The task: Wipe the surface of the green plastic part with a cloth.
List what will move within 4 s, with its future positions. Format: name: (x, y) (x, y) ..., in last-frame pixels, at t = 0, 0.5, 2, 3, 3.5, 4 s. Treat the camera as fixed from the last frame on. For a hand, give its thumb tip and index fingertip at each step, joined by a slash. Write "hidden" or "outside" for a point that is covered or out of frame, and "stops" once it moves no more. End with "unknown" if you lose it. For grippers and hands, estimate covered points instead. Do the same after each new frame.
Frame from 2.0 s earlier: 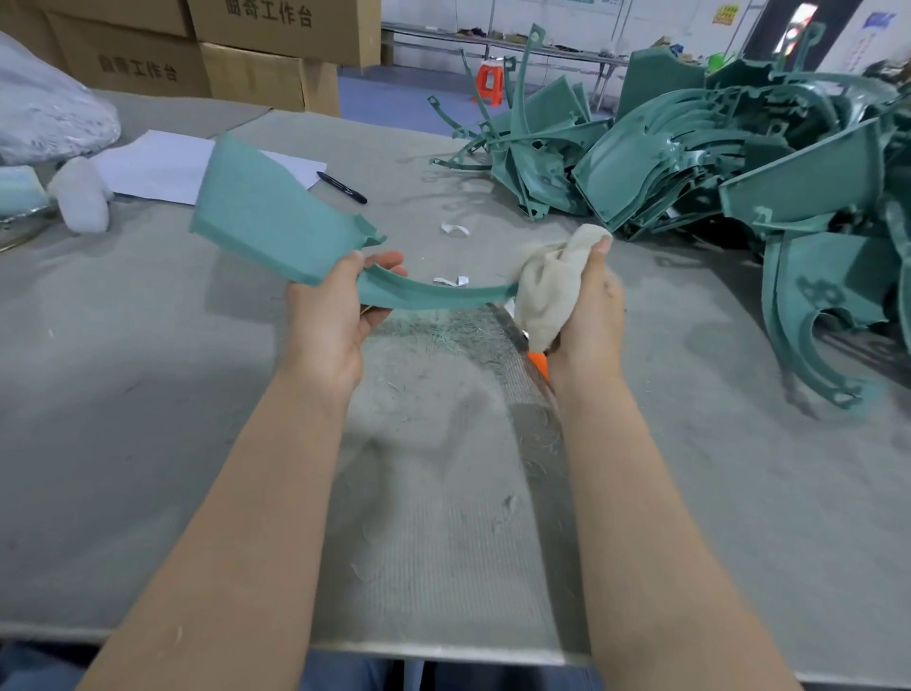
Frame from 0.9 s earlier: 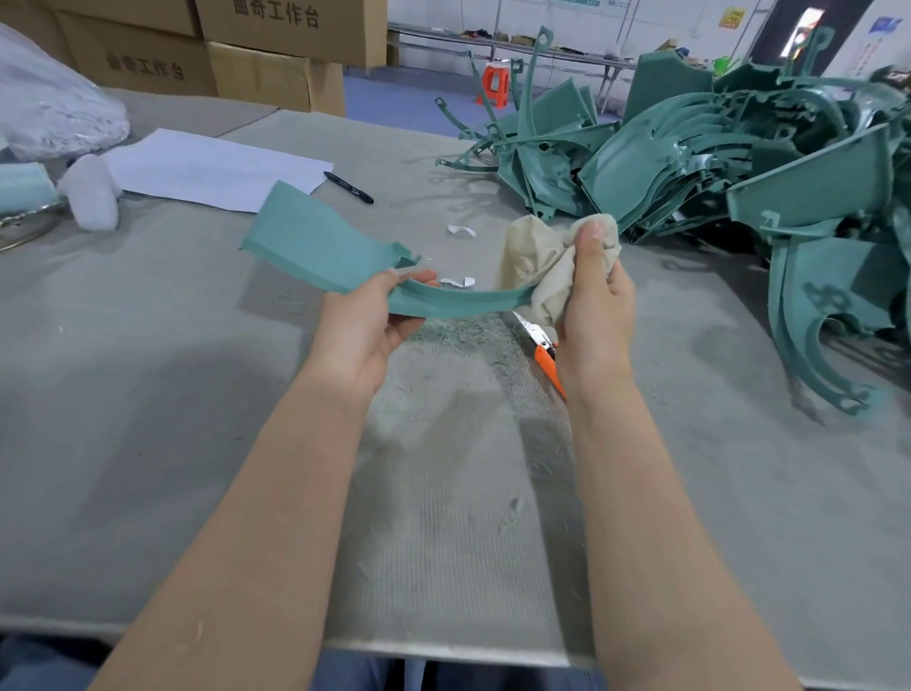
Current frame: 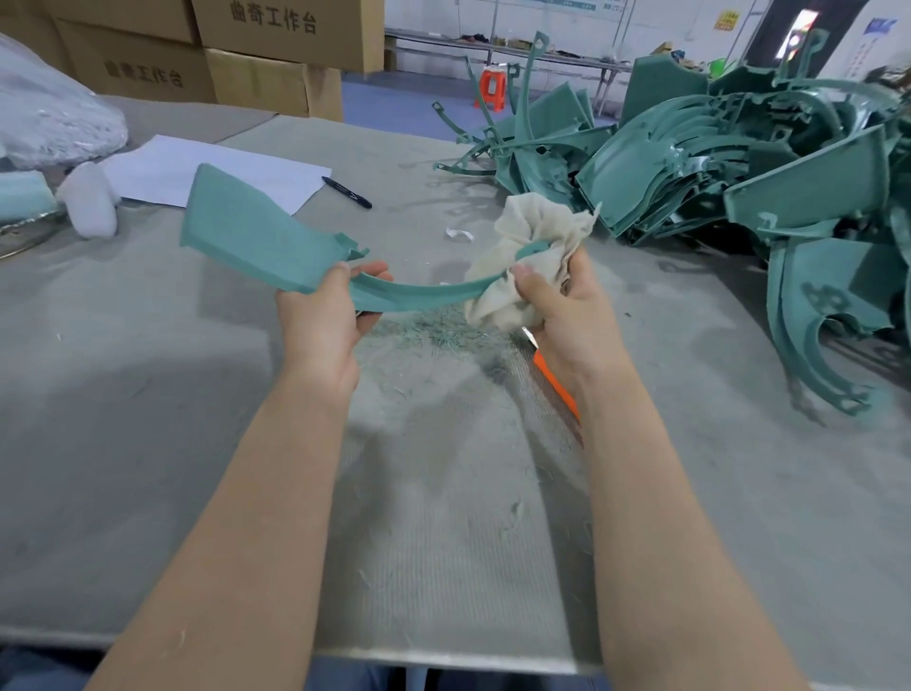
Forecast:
green curved plastic part: (296, 254) (294, 251) (283, 238) (279, 230) (269, 226) (407, 244)
off-white cloth: (527, 256) (508, 291) (526, 254) (514, 298) (511, 306) (600, 260)
left hand: (344, 271)/(355, 258) (342, 275)/(354, 263) (331, 256)/(343, 246) (325, 249)/(343, 246) (313, 252)/(331, 246) (375, 227)/(415, 259)
right hand: (513, 270)/(523, 236) (516, 261)/(505, 270) (508, 273)/(515, 238) (511, 263)/(514, 295) (490, 284)/(489, 300) (610, 237)/(617, 232)

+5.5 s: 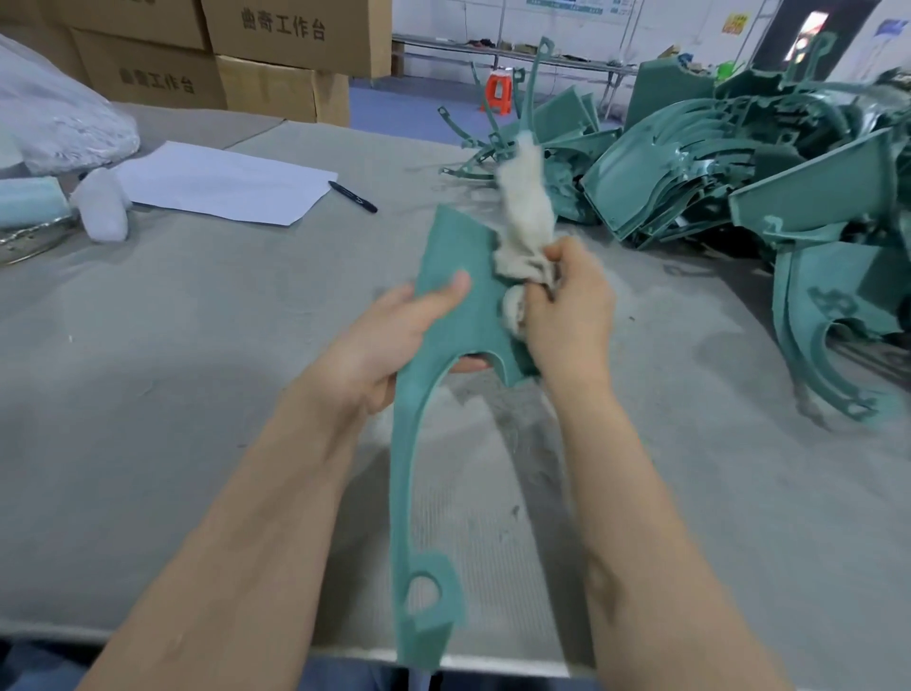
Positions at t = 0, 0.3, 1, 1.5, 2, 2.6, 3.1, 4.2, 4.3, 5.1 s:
green curved plastic part: (455, 321) (425, 350) (478, 385) (479, 286) (460, 300) (446, 307) (463, 305) (433, 239) (446, 247) (441, 218)
off-white cloth: (524, 228) (470, 244) (528, 251) (602, 274) (580, 265) (568, 255) (572, 283) (499, 273) (517, 267) (480, 268)
left hand: (466, 281)/(491, 295) (465, 317)/(488, 303) (485, 368)/(499, 379) (455, 284)/(476, 273) (449, 288)/(465, 279) (429, 294)/(445, 289) (452, 290)/(462, 281) (416, 235)/(425, 221) (424, 240)/(432, 226) (434, 240)/(445, 227)
right hand: (539, 286)/(534, 258) (477, 301)/(467, 279) (530, 259)/(519, 268) (599, 241)/(550, 249) (563, 246)/(537, 250) (549, 270)/(532, 248) (573, 248)/(543, 266) (465, 283)/(468, 273) (491, 267)/(489, 272) (462, 302)/(458, 304)

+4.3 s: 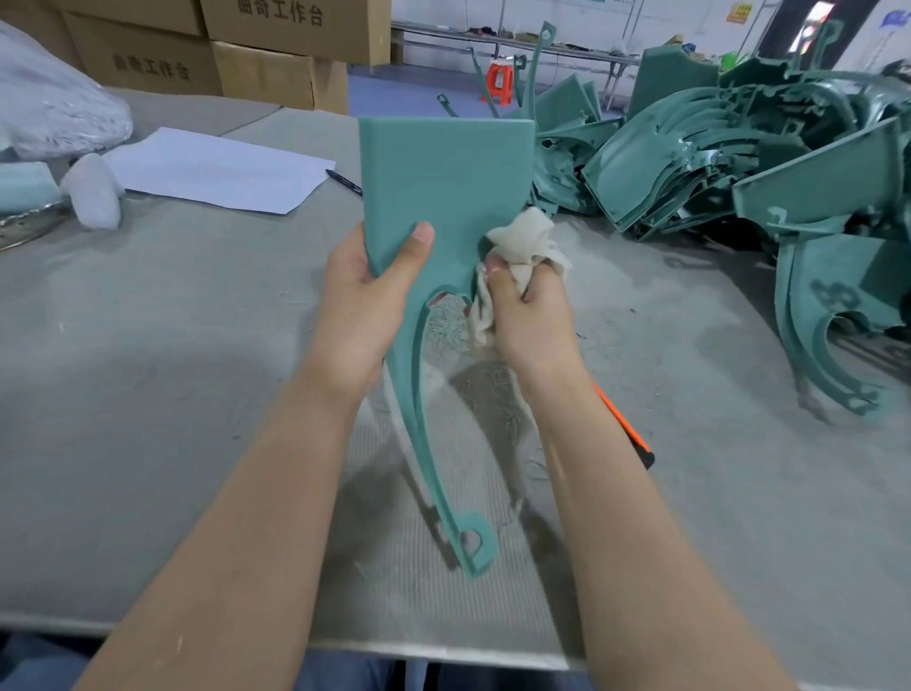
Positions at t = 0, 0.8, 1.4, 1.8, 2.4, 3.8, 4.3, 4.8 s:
green curved plastic part: (444, 235) (439, 205) (357, 233) (309, 243) (356, 243) (428, 212) (402, 208) (448, 381)
off-white cloth: (517, 256) (479, 257) (343, 342) (509, 254) (458, 218) (487, 168) (518, 204) (483, 187)
left hand: (422, 228)/(431, 213) (432, 228)/(444, 214) (340, 220)/(386, 233) (287, 220)/(296, 211) (362, 239)/(379, 238) (403, 193)/(476, 205) (414, 227)/(429, 217) (436, 315)/(472, 313)
right hand: (490, 256)/(488, 262) (461, 292)/(457, 294) (385, 373)/(377, 391) (497, 273)/(486, 256) (447, 281)/(483, 296) (454, 235)/(456, 246) (463, 244)/(461, 260) (517, 228)/(515, 275)

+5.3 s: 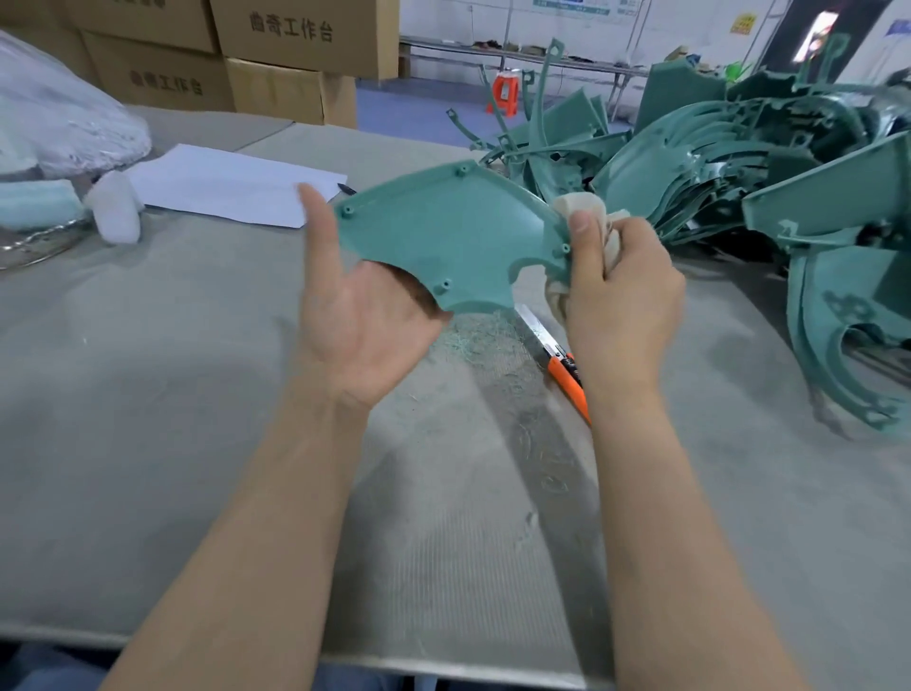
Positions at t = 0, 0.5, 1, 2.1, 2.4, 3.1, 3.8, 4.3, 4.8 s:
green curved plastic part: (463, 239) (403, 265) (323, 239) (341, 249) (333, 251) (336, 250) (365, 247) (423, 236) (466, 287)
off-white cloth: (587, 228) (449, 203) (508, 293) (567, 278) (585, 252) (590, 256) (586, 289) (671, 269) (697, 291)
left hand: (314, 181)/(445, 190) (413, 240)/(421, 227) (309, 235)/(305, 228) (330, 250)/(334, 251) (322, 256)/(328, 254) (322, 252)/(326, 250) (344, 233)/(360, 239) (360, 263)/(379, 244) (406, 269)/(445, 283)
right hand: (588, 204)/(590, 258) (505, 237)/(480, 228) (523, 316)/(510, 299) (571, 266)/(547, 273) (548, 280)/(552, 277) (548, 280)/(547, 264) (604, 256)/(572, 274) (634, 271)/(643, 250) (724, 290)/(689, 284)

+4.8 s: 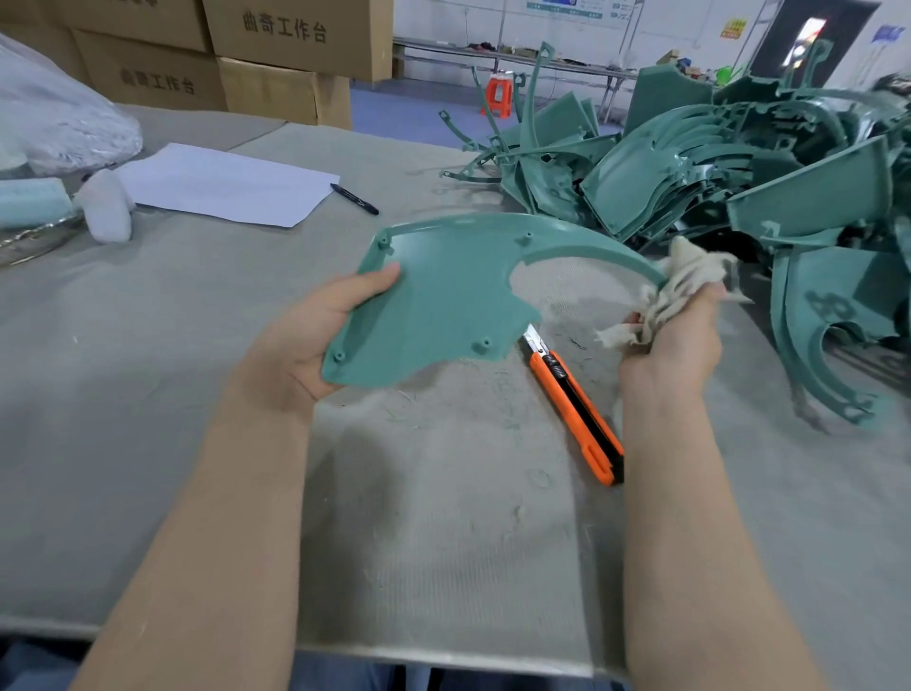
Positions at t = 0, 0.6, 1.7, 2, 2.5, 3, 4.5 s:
green curved plastic part: (455, 285) (416, 268) (475, 234) (394, 204) (521, 220) (545, 230) hidden
off-white cloth: (680, 289) (493, 240) (401, 225) (363, 277) (470, 319) (489, 381) hidden
left hand: (395, 267)/(433, 280) (404, 241)/(419, 231) (405, 207)/(450, 230) (352, 230)/(398, 243) (440, 278)/(465, 303) (498, 305)/(522, 318) unknown
right hand: (707, 288)/(674, 282) (467, 280)/(463, 263) (404, 310)/(369, 288) (443, 270)/(422, 270) (527, 210)/(536, 251) (606, 201)/(561, 215) unknown

